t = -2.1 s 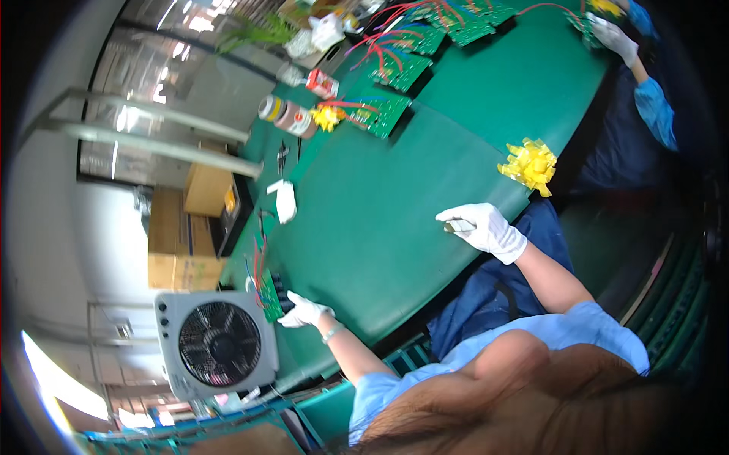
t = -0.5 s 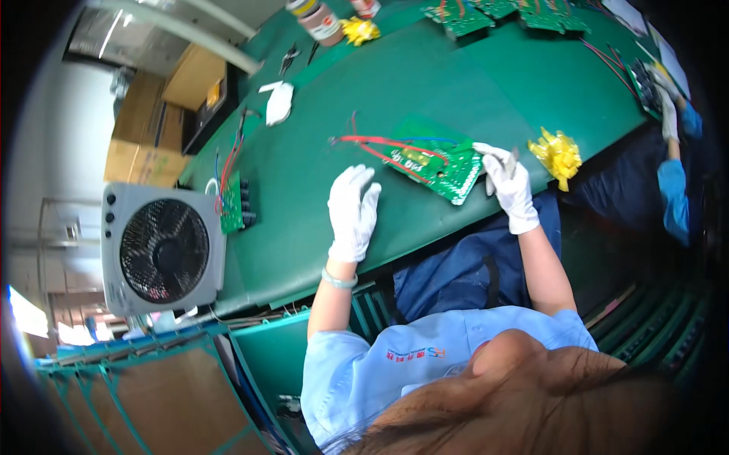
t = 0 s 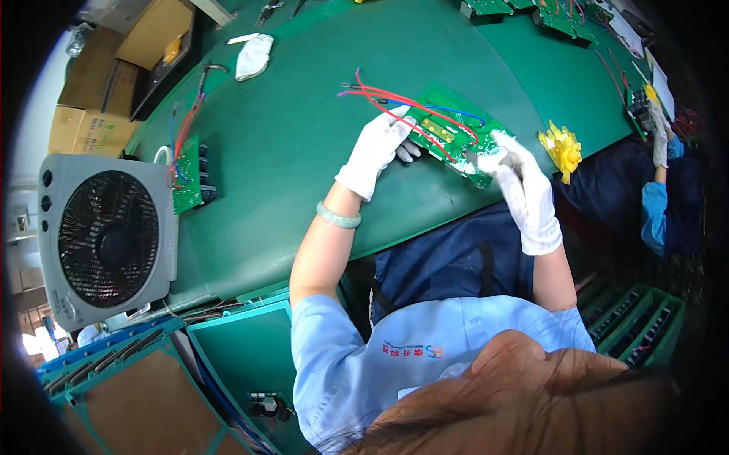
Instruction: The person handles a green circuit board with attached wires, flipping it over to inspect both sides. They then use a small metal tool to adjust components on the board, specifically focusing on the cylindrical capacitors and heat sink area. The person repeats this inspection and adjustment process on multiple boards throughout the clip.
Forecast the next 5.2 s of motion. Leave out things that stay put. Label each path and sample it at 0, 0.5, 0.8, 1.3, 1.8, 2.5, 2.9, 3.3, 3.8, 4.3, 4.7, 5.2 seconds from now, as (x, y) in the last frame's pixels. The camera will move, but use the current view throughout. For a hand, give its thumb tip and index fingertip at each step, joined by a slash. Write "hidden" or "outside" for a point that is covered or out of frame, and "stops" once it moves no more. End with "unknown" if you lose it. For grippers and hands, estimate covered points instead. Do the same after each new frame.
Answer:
green circuit board with wires and capacitors: (456, 133) (460, 139) (450, 133) (428, 172) (429, 172) (422, 184) (434, 184) (430, 189) (427, 192) (429, 193) (430, 194) (438, 187)
small metal utility knife: (499, 159) (489, 153) (493, 121) (502, 139) (512, 160) (481, 166) (481, 190) (475, 191) (477, 188) (476, 195) (475, 193) (522, 151)
small strip of yellow tape: (437, 130) (437, 137) (433, 118) (444, 153) (449, 155) (444, 169) (447, 169) (444, 172) (453, 178) (451, 177) (454, 179) (460, 175)
left hand: (411, 121)/(413, 111) (412, 129)/(413, 112) (381, 102)/(385, 108) (388, 163)/(374, 120) (403, 139)/(394, 136) (402, 141)/(403, 138) (408, 142)/(406, 130) (405, 142)/(406, 133) (409, 144)/(409, 135) stops
right hand: (496, 171)/(501, 139) (493, 174)/(498, 145) (485, 130)/(489, 113) (521, 181)/(508, 155) (511, 177)/(502, 154) (505, 182)/(499, 157) (493, 202)/(495, 184) (491, 204)/(492, 185) (490, 196)/(494, 181) (490, 209)/(496, 189) (485, 206)/(493, 187) (482, 189)/(478, 175)

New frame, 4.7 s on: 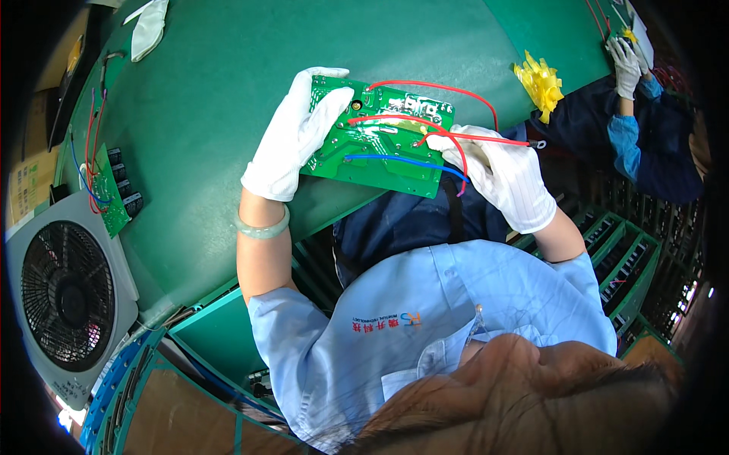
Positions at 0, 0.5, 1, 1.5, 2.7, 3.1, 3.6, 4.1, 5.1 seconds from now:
green circuit board with wires and capacitors: (379, 135) (380, 134) (380, 131) (378, 108) (386, 113) (383, 114) (383, 113) (384, 114) (379, 103)
small metal utility knife: (439, 141) (499, 90) (554, 46) (557, 123) (406, 97) (398, 94) (395, 94) (395, 93) (403, 110)
small strip of yellow tape: (410, 126) (418, 121) (542, 27) hidden hidden hidden hidden hidden hidden
left hand: (346, 94)/(344, 78) (353, 93)/(347, 83) (348, 87)/(345, 78) (294, 75)/(320, 56) (322, 81)/(334, 63) (317, 81)/(330, 63) (320, 79)/(332, 62) (317, 82)/(329, 64) (301, 69)/(322, 54)
right hand: (453, 157)/(461, 133) (449, 138)/(442, 120) (563, 74)/(563, 42) (535, 129)/(544, 102) (433, 113)/(413, 86) (428, 113)/(410, 84) (425, 111)/(411, 88) (421, 109)/(413, 91) (482, 157)/(488, 136)

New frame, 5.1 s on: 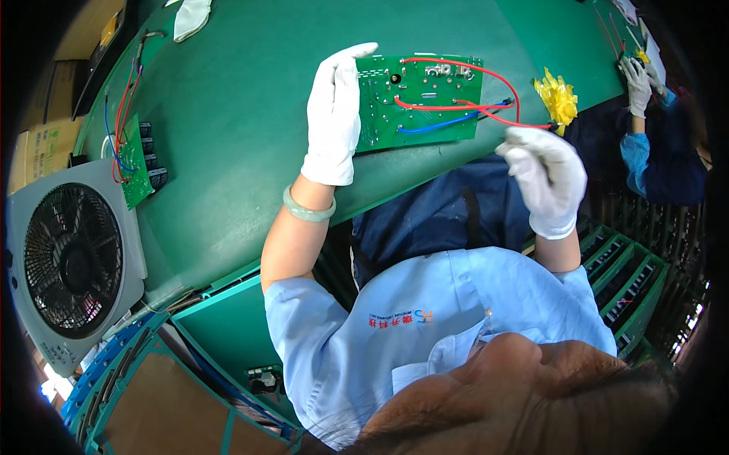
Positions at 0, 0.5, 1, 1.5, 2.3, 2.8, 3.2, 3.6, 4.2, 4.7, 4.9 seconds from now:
small metal utility knife: (437, 111) (439, 119) (435, 111) (427, 120) (436, 118) (435, 118) (430, 136) (419, 128) (421, 142) (496, 137) (501, 130)
left hand: (349, 63)/(368, 52) (349, 60)/(364, 49) (350, 62)/(369, 51) (351, 68)/(366, 54) (356, 68)/(371, 54) (353, 70)/(368, 54) (352, 67)/(367, 54) (339, 64)/(359, 57) (341, 65)/(359, 56) (334, 67)/(356, 56) (326, 62)/(354, 55)
right hand: (507, 155)/(513, 136) (449, 134)/(443, 119) (446, 132)/(442, 117) (444, 140)/(435, 122) (446, 136)/(437, 113) (448, 138)/(439, 119) (443, 150)/(436, 128) (438, 144)/(428, 121) (436, 154)/(429, 133) (486, 142)/(493, 119) (489, 137)/(496, 111)

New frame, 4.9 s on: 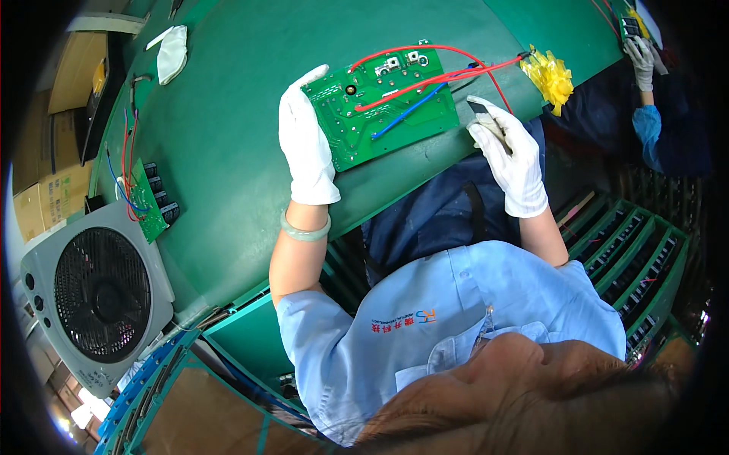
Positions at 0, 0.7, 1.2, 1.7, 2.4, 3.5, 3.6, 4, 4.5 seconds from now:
green circuit board with wires and capacitors: (382, 105) (382, 111) (385, 111) (387, 111) (384, 112) (370, 90) (370, 87) (375, 84) (376, 78)
small metal utility knife: (487, 123) (469, 111) (472, 110) (475, 110) (472, 111) (452, 99) (451, 97) (471, 86) (514, 62)
left hand: (294, 89)/(322, 74) (279, 97)/(323, 81) (277, 96)/(327, 78) (277, 95)/(329, 81) (275, 97)/(326, 83) (299, 114)/(301, 74) (312, 116)/(325, 81) (306, 115)/(335, 82) (310, 99)/(314, 85)
right hand: (476, 132)/(479, 103) (451, 123)/(456, 96) (453, 119)/(456, 98) (456, 117)/(458, 96) (453, 120)/(455, 96) (449, 118)/(449, 90) (451, 117)/(448, 90) (454, 89)/(443, 71) (488, 61)/(479, 39)

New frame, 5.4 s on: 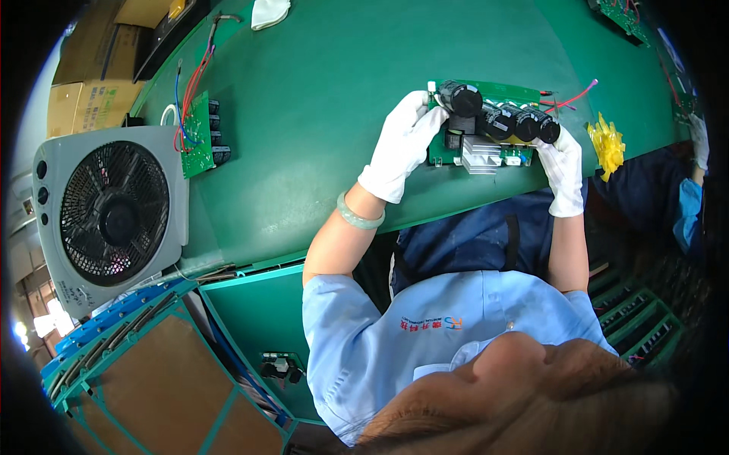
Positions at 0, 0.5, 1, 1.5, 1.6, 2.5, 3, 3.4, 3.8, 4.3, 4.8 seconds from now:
green circuit board with wires and capacitors: (484, 125) (481, 135) (481, 136) (479, 134) (478, 134) (476, 127) (464, 122) stops
small metal utility knife: hidden hidden hidden (509, 107) (496, 110) (515, 171) (507, 148) (517, 152) (500, 149) (511, 149) (536, 156)
left hand: (446, 112)/(444, 96) (461, 134)/(445, 100) (465, 128)/(450, 96) (462, 128)/(445, 97) (461, 129)/(445, 99) (450, 121)/(437, 97) (439, 114)/(425, 94) (435, 116)/(422, 95) (436, 118)/(424, 95) (434, 116)/(422, 95) (433, 108)/(429, 92)
right hand: (532, 135)/(532, 120) (535, 115)/(529, 92) (508, 106)/(500, 95) (524, 122)/(517, 106) (515, 119)/(507, 108) (532, 178)/(535, 163) (526, 167)/(526, 145) (522, 161)/(535, 150) (522, 167)/(520, 149) (532, 169)/(533, 153) (551, 177)/(557, 158)

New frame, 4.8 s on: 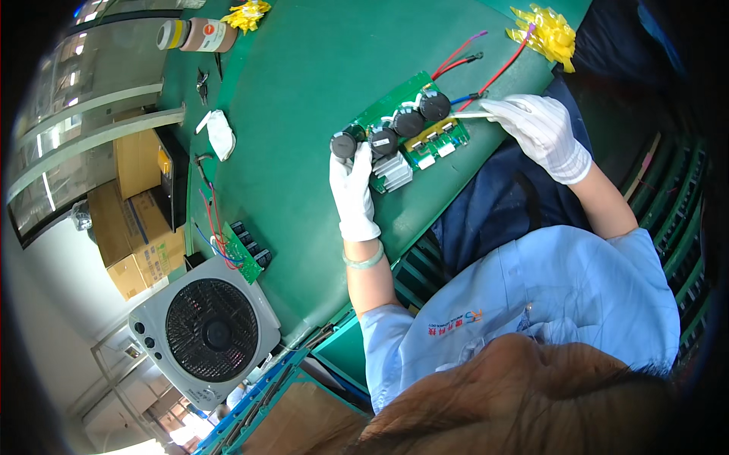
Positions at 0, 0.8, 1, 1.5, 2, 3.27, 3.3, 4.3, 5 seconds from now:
small metal utility knife: (473, 115) (471, 114) (469, 110) (495, 103) (545, 107) (513, 152) (515, 148) (506, 150) (479, 127)
left hand: (363, 144)/(356, 130) (359, 143)/(354, 130) (362, 142)/(355, 129) (369, 142)/(356, 127) (370, 137)/(363, 125) (379, 140)/(359, 128) stops
right hand: (504, 120)/(492, 101) (500, 123)/(488, 104) (501, 118)/(487, 101) (526, 109)/(514, 94) (549, 126)/(545, 108) (521, 157)/(515, 140) (524, 157)/(517, 140) (515, 155)/(507, 140) (508, 127)/(479, 115)

